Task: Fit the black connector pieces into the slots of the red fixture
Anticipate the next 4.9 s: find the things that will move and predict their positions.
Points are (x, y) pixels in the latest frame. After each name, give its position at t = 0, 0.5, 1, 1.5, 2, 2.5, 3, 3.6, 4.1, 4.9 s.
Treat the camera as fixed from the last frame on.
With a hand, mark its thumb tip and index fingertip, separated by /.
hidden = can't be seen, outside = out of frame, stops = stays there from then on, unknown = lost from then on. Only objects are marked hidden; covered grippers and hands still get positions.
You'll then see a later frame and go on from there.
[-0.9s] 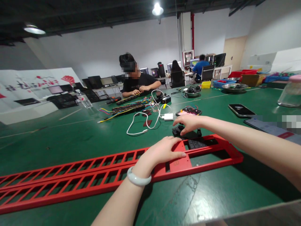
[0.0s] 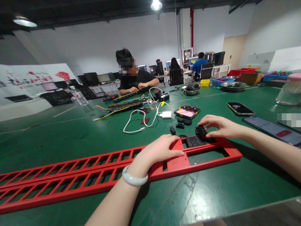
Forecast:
black connector piece: (201, 132) (206, 135) stops
right hand: (208, 137)/(198, 126) (212, 141)/(202, 131) (214, 142)/(202, 134) (213, 143)/(202, 134) (213, 143)/(202, 135) (213, 143)/(202, 135) (213, 143)/(202, 134) (212, 143)/(202, 134) (213, 143)/(203, 134) (211, 142)/(206, 134)

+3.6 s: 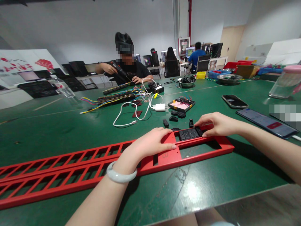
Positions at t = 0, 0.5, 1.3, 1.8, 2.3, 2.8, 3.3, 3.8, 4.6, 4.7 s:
left hand: (176, 146)/(174, 132) (176, 146)/(174, 131) (177, 146)/(174, 132) (177, 146)/(174, 132) (177, 146)/(174, 132) (177, 146)/(175, 132) (177, 146)/(175, 132) (177, 145)/(175, 132) (175, 148)/(169, 137) (175, 148)/(168, 138)
right hand: (205, 137)/(196, 128) (205, 137)/(196, 128) (204, 136)/(199, 128) (204, 137)/(198, 128) (204, 137)/(198, 128) (203, 136)/(198, 129) (204, 136)/(198, 129) (203, 136)/(197, 129) (177, 128)/(181, 127) (173, 133)/(179, 129)

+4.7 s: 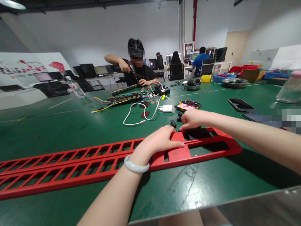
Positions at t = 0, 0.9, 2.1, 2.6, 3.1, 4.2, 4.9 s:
black connector piece: (182, 129) (201, 128) (199, 149) stops
right hand: (181, 131)/(186, 128) (203, 137)/(195, 123) (203, 157)/(193, 143) (202, 159)/(191, 144) (201, 157)/(191, 144) stops

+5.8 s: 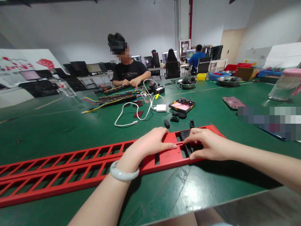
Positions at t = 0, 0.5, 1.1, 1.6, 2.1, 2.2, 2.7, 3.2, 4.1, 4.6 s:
black connector piece: (167, 124) (167, 124) (167, 124) (167, 124) (167, 124) (166, 125) (171, 122) (195, 141) (197, 149) (195, 149)
right hand: (191, 159)/(183, 145) (190, 159)/(182, 145) (190, 150)/(190, 153) (190, 153)/(192, 156) (174, 127)/(168, 122) (170, 127)/(164, 121) (172, 127)/(167, 119) (200, 151)/(191, 137) (201, 158)/(191, 144) (200, 159)/(190, 146)

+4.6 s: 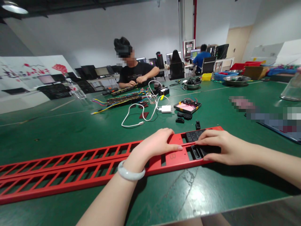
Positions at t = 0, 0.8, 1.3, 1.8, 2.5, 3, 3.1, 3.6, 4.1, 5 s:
right hand: (207, 161)/(196, 147) (207, 159)/(196, 148) (206, 159)/(196, 147) (207, 160)/(205, 156) stops

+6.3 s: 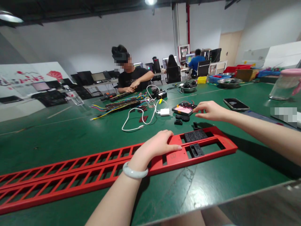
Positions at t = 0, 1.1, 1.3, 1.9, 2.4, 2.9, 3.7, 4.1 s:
black connector piece: (185, 119) (185, 120) (189, 121) (203, 143) (204, 145) stops
right hand: (197, 116)/(193, 114) (184, 123)/(181, 120) (191, 124)/(186, 119) (207, 154)/(202, 142) (209, 154)/(201, 145) (207, 155)/(195, 138) (207, 157)/(197, 143) (209, 156)/(198, 143)

